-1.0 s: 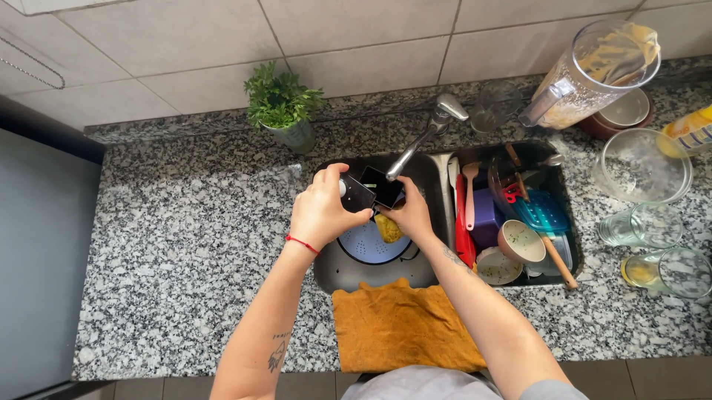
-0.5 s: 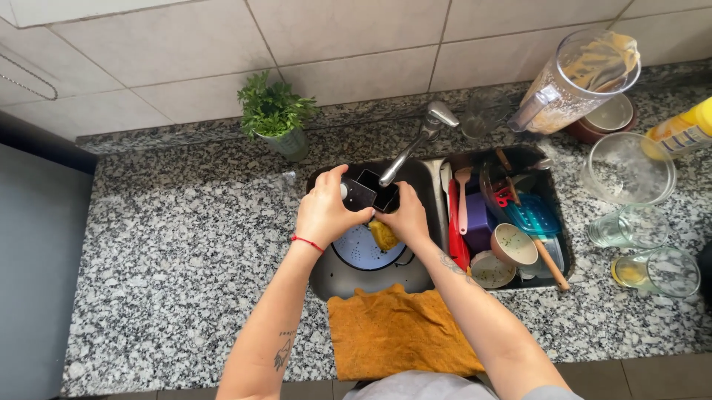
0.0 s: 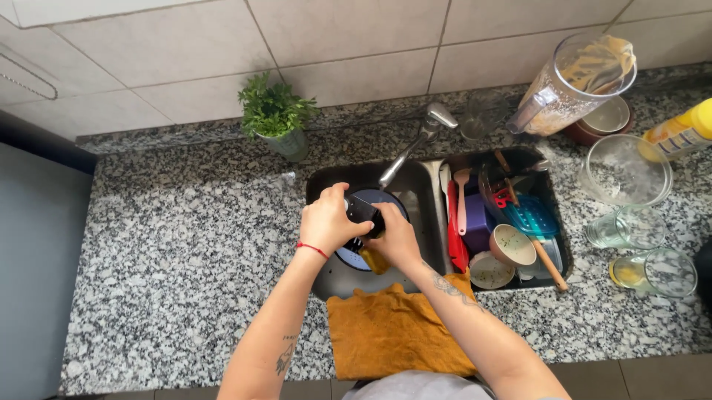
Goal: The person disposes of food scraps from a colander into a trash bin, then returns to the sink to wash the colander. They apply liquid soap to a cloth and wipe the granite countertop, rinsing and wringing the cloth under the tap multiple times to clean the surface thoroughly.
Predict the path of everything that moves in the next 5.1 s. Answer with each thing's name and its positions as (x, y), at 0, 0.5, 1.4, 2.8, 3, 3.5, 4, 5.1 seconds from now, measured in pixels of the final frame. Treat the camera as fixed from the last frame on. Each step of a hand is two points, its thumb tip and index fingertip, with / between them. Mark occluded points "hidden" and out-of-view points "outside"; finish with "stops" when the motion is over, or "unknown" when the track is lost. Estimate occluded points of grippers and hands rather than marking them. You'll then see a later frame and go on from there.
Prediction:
black soap dispenser with sponge holder: (362, 213) (340, 217) (376, 130) (367, 127) stops
yellow sponge: (374, 259) (351, 262) (469, 189) (363, 129) (361, 131) (362, 130) (440, 139) (385, 195)
left hand: (374, 225)/(346, 188) (349, 230)/(323, 192) (376, 131)/(361, 108) (364, 99)/(361, 103) (364, 100)/(359, 105) (364, 97)/(359, 102) (354, 157)/(350, 142) (369, 338)/(373, 327)
right hand: (361, 238)/(372, 208) (336, 242)/(346, 206) (469, 161)/(475, 154) (371, 117)/(374, 116) (369, 118)/(373, 117) (368, 118)/(372, 117) (452, 128)/(454, 125) (385, 176)/(384, 194)

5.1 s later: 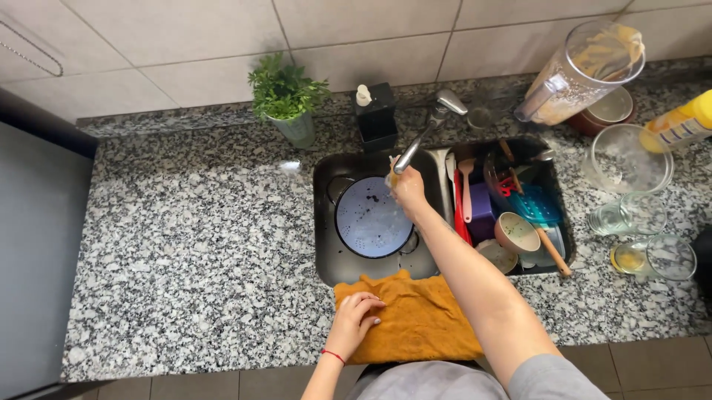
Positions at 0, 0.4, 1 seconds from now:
right hand: (394, 157)/(393, 175) (396, 176)/(391, 175) (471, 140)/(469, 104)

